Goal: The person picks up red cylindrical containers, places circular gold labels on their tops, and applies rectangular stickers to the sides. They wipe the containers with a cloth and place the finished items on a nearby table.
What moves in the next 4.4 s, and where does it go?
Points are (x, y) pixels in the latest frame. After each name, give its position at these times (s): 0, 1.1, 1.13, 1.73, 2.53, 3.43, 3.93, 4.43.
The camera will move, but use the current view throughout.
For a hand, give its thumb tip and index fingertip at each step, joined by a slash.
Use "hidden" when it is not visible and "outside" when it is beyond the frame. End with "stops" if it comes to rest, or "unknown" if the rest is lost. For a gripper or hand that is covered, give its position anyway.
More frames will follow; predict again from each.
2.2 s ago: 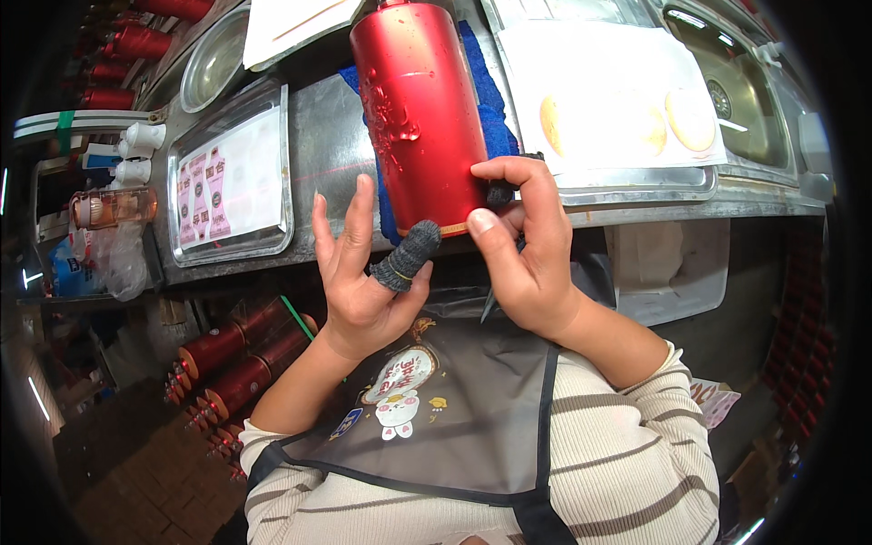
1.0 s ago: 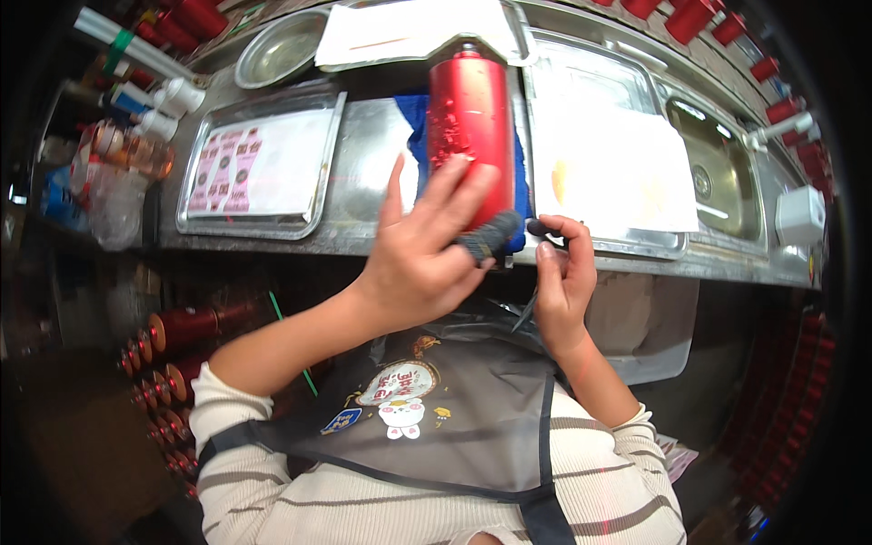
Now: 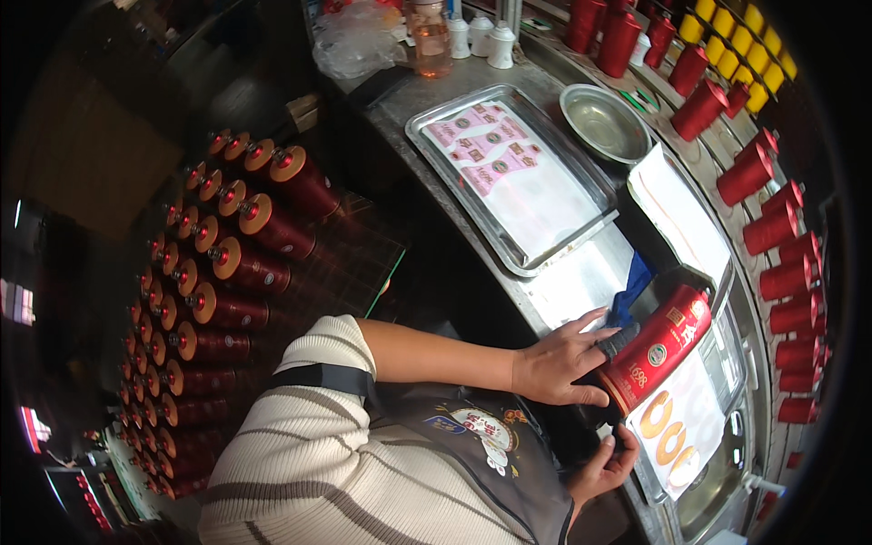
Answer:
red bottle with gold top and printed decals: (658, 347) (462, 362) (416, 392) (185, 535) (222, 529) (193, 520) (183, 507) (162, 514)
left hand: (606, 393)/(610, 348) (399, 276)/(381, 259) (343, 303)/(327, 295) outside (162, 528)/(157, 515) (170, 524)/(173, 531) (160, 508)/(162, 515) (132, 425)/(127, 423)
right hand: (613, 441)/(626, 430) (563, 371)/(546, 318) (553, 357)/(511, 322) (453, 337)/(403, 295) (370, 458)/(336, 439) (434, 326)/(421, 311) (441, 334)/(431, 315) (433, 380)/(431, 359)

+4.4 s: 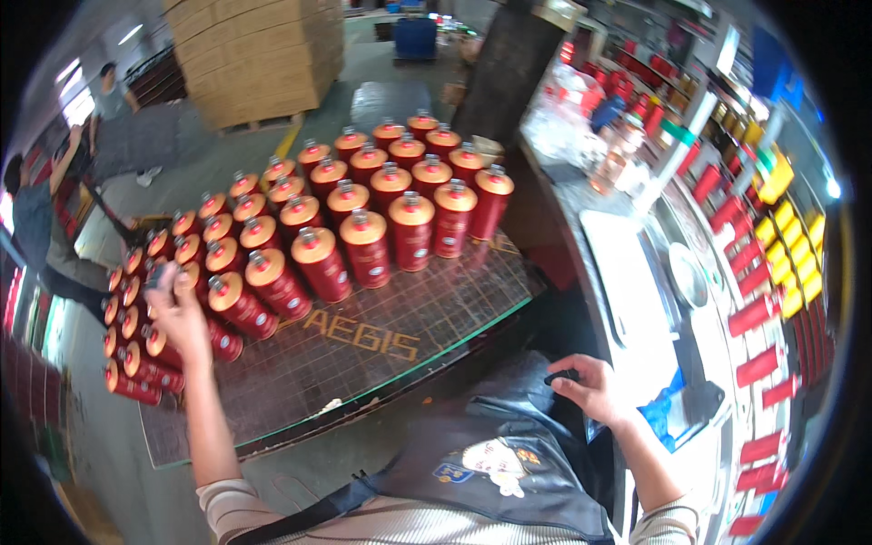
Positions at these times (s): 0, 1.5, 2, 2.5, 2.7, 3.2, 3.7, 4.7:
plain red bottle: hidden (750, 395) (741, 394) (685, 348) (682, 342) (659, 329) (656, 330) (679, 333)
gold ring label: hidden (678, 480) (678, 480) (678, 480) (678, 480) (678, 480) (666, 479) (707, 442)
small dark blue scraper: hidden (748, 408) hidden hidden hidden hidden (661, 514) (688, 483)
left hand: (179, 278)/(171, 272) (682, 322)/(694, 300) (700, 359)/(719, 328) (665, 374)/(668, 340) (660, 369)/(676, 323) (645, 355)/(654, 313) (641, 357)/(653, 311) (657, 361)/(675, 306)
right hand: (553, 386)/(551, 373) (762, 380)/(766, 404) (764, 398)/(762, 398) (685, 350)/(702, 339) (670, 337)/(702, 333) (673, 437)/(675, 440) (670, 491)/(683, 492) (706, 452)/(702, 454)

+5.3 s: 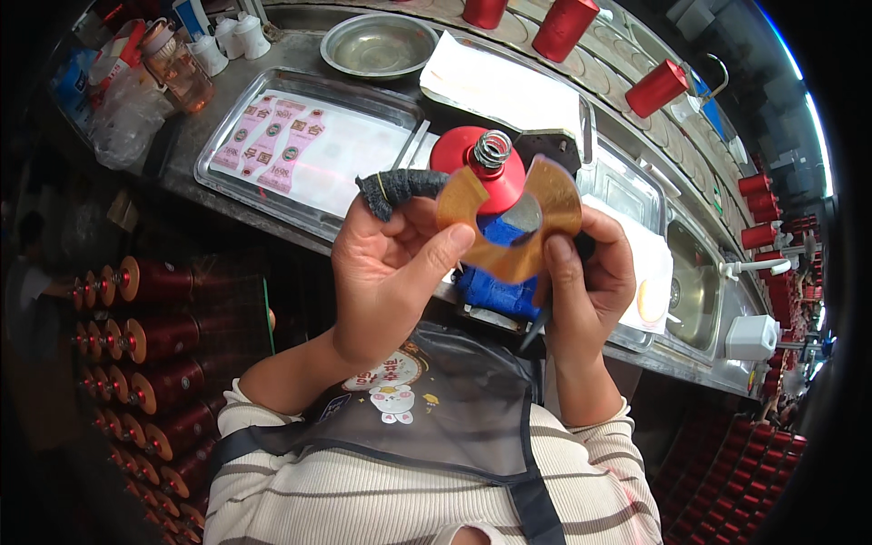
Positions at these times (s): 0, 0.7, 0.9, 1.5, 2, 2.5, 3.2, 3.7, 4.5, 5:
plain red bottle: (470, 174) (476, 186) (475, 192) (478, 192) (478, 193) (478, 193) (475, 196) (478, 198) (480, 200) (470, 201)
gold ring label: (510, 225) (491, 177) (489, 181) (488, 186) (488, 187) (487, 186) (488, 186) (491, 186) (489, 193) (491, 186)
small dark blue scraper: (535, 327) (502, 273) (529, 274) hidden hidden hidden hidden hidden hidden (539, 256)
left hand: (460, 230)/(440, 185) (464, 177)/(465, 137) (470, 210)/(456, 149) (474, 216)/(462, 151) (478, 203)/(467, 153) (481, 216)/(467, 157) (466, 203)/(461, 154) (480, 217)/(461, 152) (470, 235)/(456, 190) (504, 267)/(485, 222)
right hand: (552, 235)/(559, 204) (510, 198)/(552, 141) (517, 195)/(539, 135) (511, 209)/(542, 137) (520, 204)/(547, 137) (519, 208)/(545, 138) (504, 213)/(532, 140) (513, 208)/(533, 140) (509, 204)/(536, 136) (513, 185)/(519, 129)

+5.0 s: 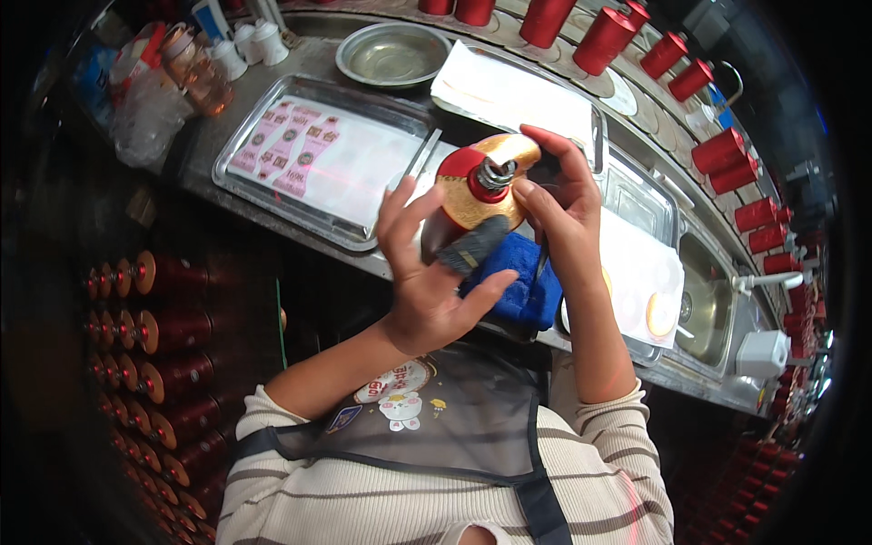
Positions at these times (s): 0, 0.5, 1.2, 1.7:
gold ring label: (488, 184) (469, 193) (468, 199) (466, 201)
small dark blue scraper: (541, 259) (526, 269) (523, 276) (514, 290)
left hand: (506, 269)/(485, 223) (474, 261)/(461, 153) (460, 206)/(458, 148) (468, 221)/(462, 155)
right hand: (514, 187)/(520, 133) (498, 193)/(512, 138) (508, 202)/(523, 156) (488, 217)/(496, 173)

